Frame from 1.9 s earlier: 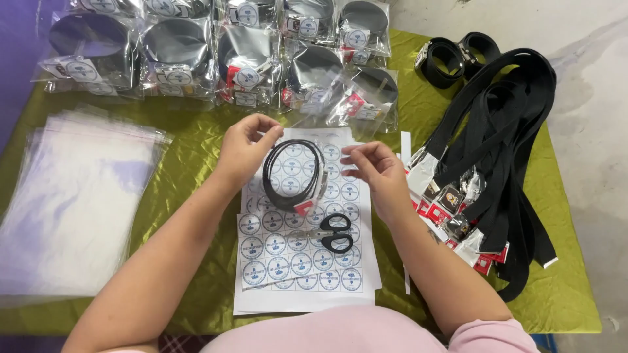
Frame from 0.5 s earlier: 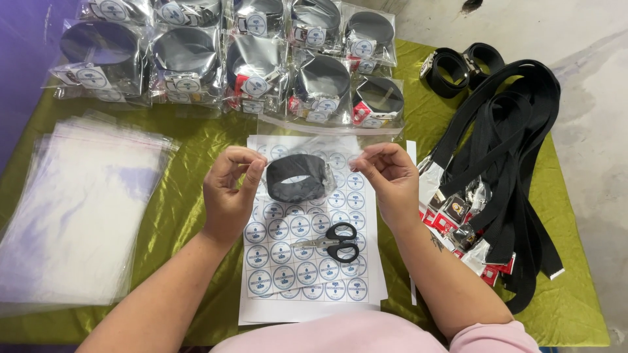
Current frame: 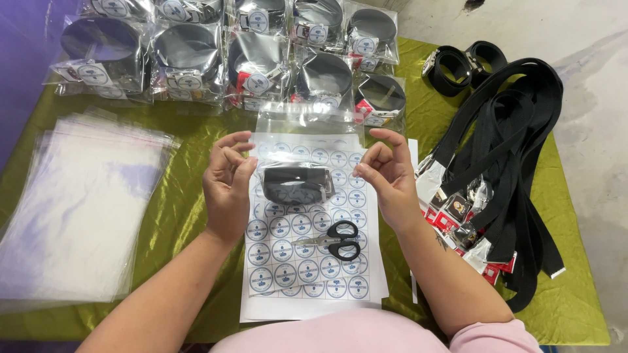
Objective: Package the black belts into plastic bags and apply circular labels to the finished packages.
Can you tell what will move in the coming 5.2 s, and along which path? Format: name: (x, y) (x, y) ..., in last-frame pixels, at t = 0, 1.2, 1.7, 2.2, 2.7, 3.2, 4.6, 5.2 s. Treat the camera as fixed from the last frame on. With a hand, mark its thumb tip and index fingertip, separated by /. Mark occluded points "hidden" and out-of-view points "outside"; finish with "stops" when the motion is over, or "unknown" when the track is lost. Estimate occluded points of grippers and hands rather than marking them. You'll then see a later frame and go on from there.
coiled black belt in clear bag: (298, 182) (313, 161) (315, 161) (313, 163) (315, 165) (388, 78) (385, 89) (387, 91)
left hand: (250, 158)/(246, 175) (286, 167)/(295, 160) (283, 160)/(294, 162) (286, 165)/(287, 157) (293, 168)/(297, 162) (280, 158)/(295, 159) (286, 164)/(298, 165) (301, 177)/(305, 171)
right hand: (359, 164)/(373, 132) (347, 162)/(334, 155) (345, 165)/(334, 161) (339, 171)/(331, 163) (339, 168)/(335, 159) (415, 79)/(407, 85) (377, 92)/(375, 73) (492, 67)/(470, 59)

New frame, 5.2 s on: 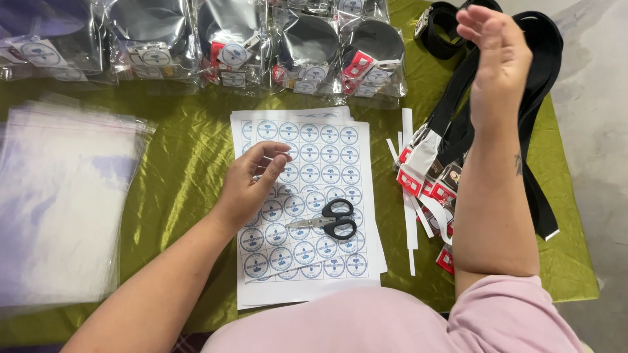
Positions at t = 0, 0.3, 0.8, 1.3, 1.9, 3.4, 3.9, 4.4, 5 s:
black belt with yellow buckle: hidden (471, 75) (469, 79) (425, 104) (406, 122) (371, 150) (316, 164) (324, 162) (381, 143)
left hand: (284, 161)/(290, 153) (294, 163)/(293, 154) (287, 157)/(286, 150) (296, 171)/(311, 168) (281, 186)/(289, 158) (296, 198)/(296, 190) (238, 160)/(236, 143) (259, 185)/(259, 183) (217, 168)/(223, 169)
right hand: (492, 22)/(467, 14) (441, 118)/(424, 114) (420, 139)/(424, 138) (333, 179)/(336, 180) (316, 180)/(315, 162) (312, 197)/(311, 193) (330, 166)/(337, 166) (368, 159)/(371, 143) (536, 91)/(556, 115)

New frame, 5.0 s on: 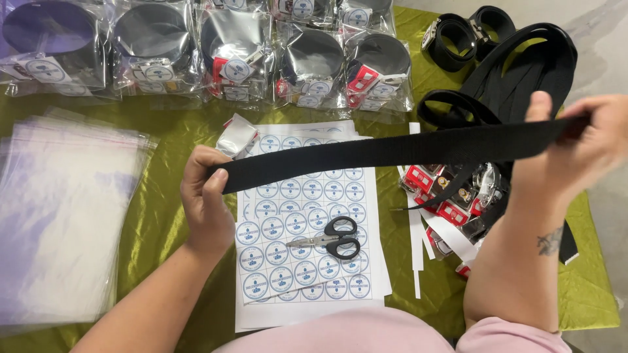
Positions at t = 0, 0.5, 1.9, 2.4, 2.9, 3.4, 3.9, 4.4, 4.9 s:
black belt with yellow buckle: (383, 151) (329, 231) (310, 226) (309, 227) (310, 219) (309, 188) (306, 194) (307, 186) (308, 185)
left hand: (219, 174)/(226, 175) (279, 190)/(279, 175) (262, 176)/(260, 163) (263, 172)/(262, 154) (289, 194)/(292, 174) (273, 182)/(277, 166) (295, 201)/(298, 190) (259, 177)/(260, 169) (268, 182)/(271, 179)
right hand: (541, 100)/(562, 124) (526, 208)/(557, 192) (546, 90)/(560, 89) (430, 137)/(436, 108) (307, 184)/(298, 167) (352, 185)/(345, 192) (312, 216)/(312, 206) (349, 203)/(339, 198) (330, 208)/(321, 200)

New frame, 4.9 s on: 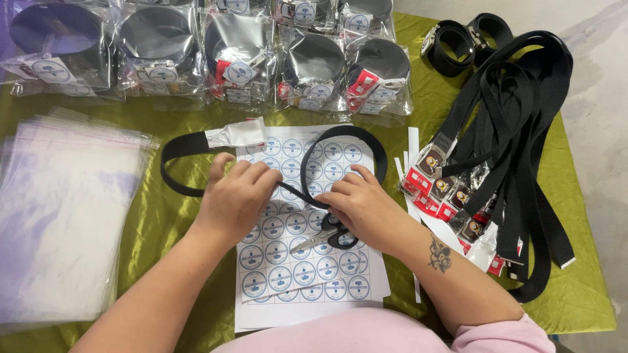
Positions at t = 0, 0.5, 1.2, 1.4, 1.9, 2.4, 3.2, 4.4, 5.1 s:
black belt with yellow buckle: (309, 186) (301, 180) (293, 181) (303, 183) (304, 182) (292, 174) (304, 177) (309, 179) (313, 173)
left hand: (270, 183)/(272, 180) (230, 168)/(238, 164) (265, 186)/(279, 172) (230, 166)/(246, 154) (252, 177)/(262, 160) (278, 187)/(283, 180) (288, 199)/(295, 178) (290, 202)/(290, 179) (245, 164)/(254, 163)
right hand: (331, 209)/(322, 201) (361, 189)/(352, 191) (322, 210)/(313, 202) (329, 204)/(320, 198) (356, 181)/(350, 185) (337, 178)/(322, 169) (351, 175)/(346, 181) (332, 195)/(325, 196) (340, 178)/(347, 180)

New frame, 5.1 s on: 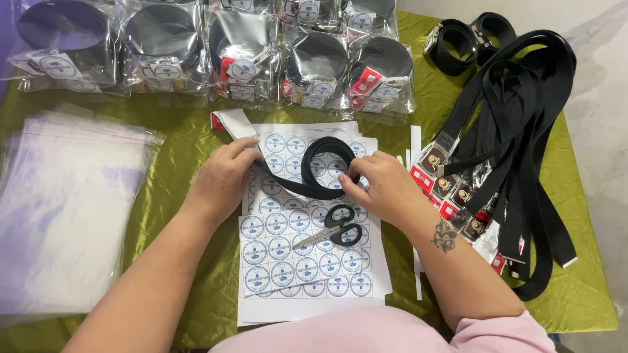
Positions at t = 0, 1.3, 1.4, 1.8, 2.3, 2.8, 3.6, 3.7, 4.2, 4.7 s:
black belt with yellow buckle: (316, 172) (321, 184) (315, 181) (316, 171) (320, 165) (315, 164) (318, 167) (317, 166) (306, 168) (305, 169)
clear plastic bag: (72, 213) (72, 213) (72, 213) (72, 213) (72, 213) (65, 216) (121, 84) (166, 112) (189, 133) (190, 130)
left hand: (249, 162)/(257, 162) (291, 197)/(299, 182) (292, 196)/(298, 184) (279, 182)/(291, 162) (278, 180)/(281, 173) (144, 170)/(99, 160) (159, 148)/(150, 159) (217, 172)/(202, 172) (248, 161)/(248, 159) (232, 163)/(247, 155)
right hand: (343, 177)/(350, 179) (328, 174)/(325, 155) (313, 195)/(316, 161) (340, 199)/(326, 193) (314, 204)/(321, 179) (310, 192)/(320, 184) (314, 193)/(320, 154) (314, 192)/(323, 150) (314, 184)/(314, 160) (322, 181)/(310, 176)

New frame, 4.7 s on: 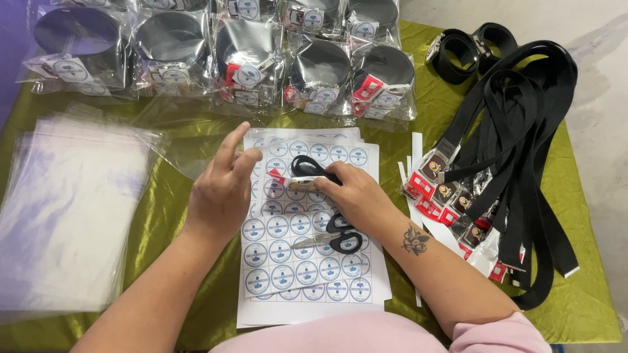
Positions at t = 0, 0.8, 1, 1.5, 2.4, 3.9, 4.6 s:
black belt with yellow buckle: (310, 174) (308, 175) (309, 178) (333, 199) (319, 182) (300, 172) (298, 177)
clear plastic bag: (201, 132) (225, 134) (246, 139) (268, 147) (298, 165) (308, 183) (305, 183)
left hand: (239, 166)/(254, 159) (243, 164)/(259, 145) (247, 166)/(261, 140) (266, 184)/(278, 143) (331, 270)/(338, 253) (296, 182)/(313, 173) (265, 179)/(286, 159)
right hand: (327, 186)/(315, 180) (321, 197)/(312, 188) (330, 199)/(314, 191) (347, 207)/(333, 188) (330, 209)/(321, 175) (311, 222)/(303, 205) (301, 227)/(300, 203)

